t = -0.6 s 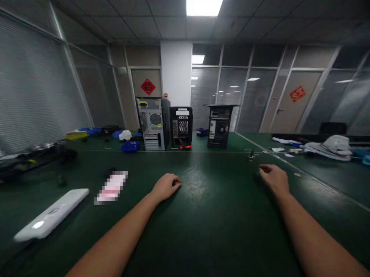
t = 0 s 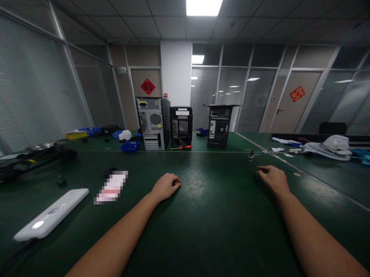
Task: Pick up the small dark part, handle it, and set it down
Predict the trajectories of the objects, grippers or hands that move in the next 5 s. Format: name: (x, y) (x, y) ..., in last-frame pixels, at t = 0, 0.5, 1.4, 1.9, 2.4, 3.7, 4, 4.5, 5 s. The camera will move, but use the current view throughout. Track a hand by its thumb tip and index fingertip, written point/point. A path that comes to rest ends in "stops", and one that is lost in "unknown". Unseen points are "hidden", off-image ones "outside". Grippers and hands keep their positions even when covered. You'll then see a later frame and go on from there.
small dark gray metal part: (258, 174) (258, 173) (257, 174) (258, 173) (258, 174) (257, 172) (247, 171) (199, 188) (203, 185)
left hand: (180, 184)/(181, 185) (181, 184)/(181, 185) (182, 184)/(182, 185) (182, 185)/(181, 185) (182, 185)/(181, 186) (182, 185)/(181, 186) (183, 185)/(182, 186) (196, 193)/(195, 192) (196, 192)/(196, 191)
right hand: (259, 171)/(258, 168) (259, 169)/(258, 167) (259, 169)/(257, 168) (259, 170)/(258, 168) (260, 171)/(257, 167) (253, 173)/(256, 169) (246, 174)/(242, 166) (203, 197)/(193, 181) (205, 191)/(197, 178)

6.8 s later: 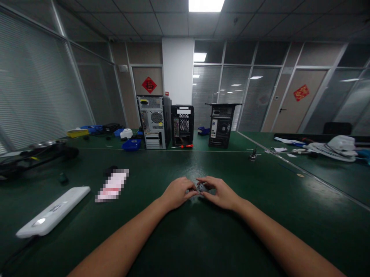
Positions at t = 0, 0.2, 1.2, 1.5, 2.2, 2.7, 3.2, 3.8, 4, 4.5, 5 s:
small dark gray metal part: (201, 188) (201, 187) (213, 181) (245, 171) hidden hidden hidden (259, 173) stops
left hand: (198, 194)/(195, 193) (197, 196)/(195, 194) (197, 196)/(195, 191) (189, 188)/(188, 185) (183, 186)/(184, 184) stops
right hand: (203, 195)/(195, 179) (203, 195)/(195, 179) (212, 186)/(206, 177) (244, 174)/(242, 168) (261, 176)/(261, 174) (262, 173)/(260, 172) (261, 173)/(259, 171) (260, 169)/(259, 167) stops

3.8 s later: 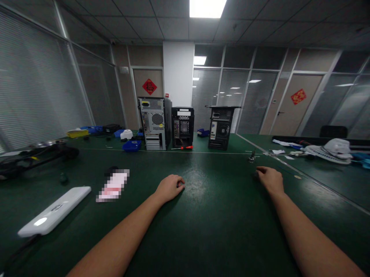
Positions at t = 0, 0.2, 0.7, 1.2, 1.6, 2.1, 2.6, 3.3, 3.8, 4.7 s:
small dark gray metal part: (258, 175) (258, 174) (257, 175) (257, 175) (256, 176) (253, 172) (221, 174) (204, 183) (200, 188) hidden
left hand: (184, 186)/(184, 185) (184, 186)/(185, 185) (184, 186)/(184, 185) (184, 186)/(184, 185) (183, 186)/(184, 185) (184, 186)/(184, 185) (191, 187)/(191, 187) (196, 193)/(196, 192) (199, 194)/(196, 196) (185, 183)/(180, 185)
right hand: (259, 171)/(257, 168) (259, 171)/(258, 168) (259, 171)/(260, 170) (259, 170)/(258, 169) (255, 171)/(257, 172) (250, 174)/(253, 171) (220, 176)/(216, 169) (203, 188)/(198, 177) (200, 194)/(194, 184) (256, 174)/(255, 168)

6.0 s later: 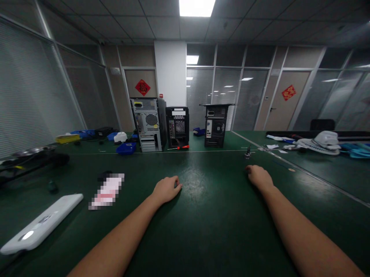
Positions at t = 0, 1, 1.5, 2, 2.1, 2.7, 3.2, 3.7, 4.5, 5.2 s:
right hand: (251, 174)/(245, 170) (256, 164)/(257, 159) (256, 169)/(250, 160) (255, 170)/(250, 163) (255, 169)/(252, 164) (254, 167)/(255, 167) (255, 168)/(254, 166) (255, 168)/(255, 166) (252, 168)/(255, 170) (250, 174)/(250, 163)

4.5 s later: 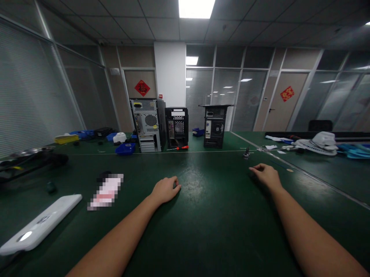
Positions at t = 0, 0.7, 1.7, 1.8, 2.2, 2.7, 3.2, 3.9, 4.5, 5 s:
small dark gray metal part: (253, 172) (253, 171) (198, 189) (198, 189) (197, 185) (197, 186) (211, 177) (247, 168) hidden hidden
left hand: (181, 186)/(177, 186) (181, 186)/(178, 186) (192, 192)/(191, 191) (192, 192)/(191, 192) (193, 194)/(191, 193) (192, 190)/(191, 193) (192, 191)/(192, 190) (183, 186)/(184, 186) stops
right hand: (251, 168)/(253, 170) (249, 174)/(248, 164) (200, 195)/(195, 188) (201, 195)/(195, 188) (197, 190)/(194, 182) (197, 193)/(193, 182) (211, 182)/(207, 174) (246, 170)/(244, 166) (244, 170)/(240, 165) (251, 170)/(244, 165)

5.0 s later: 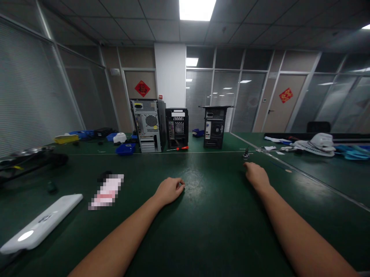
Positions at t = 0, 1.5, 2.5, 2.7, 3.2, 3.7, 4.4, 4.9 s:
small dark gray metal part: hidden (254, 174) (257, 173) (257, 173) (256, 174) (255, 173) (252, 171) (209, 180)
left hand: (184, 186)/(184, 186) (185, 186)/(185, 187) (185, 187)/(184, 188) (185, 187)/(185, 188) (185, 187)/(184, 188) (185, 187)/(184, 189) (185, 187)/(185, 188) (192, 188)/(190, 187)
right hand: (250, 170)/(243, 166) (260, 179)/(262, 179) (260, 170)/(258, 167) (260, 170)/(257, 166) (256, 169)/(258, 169) (256, 168)/(257, 169) (250, 174)/(249, 169) (211, 185)/(204, 176)

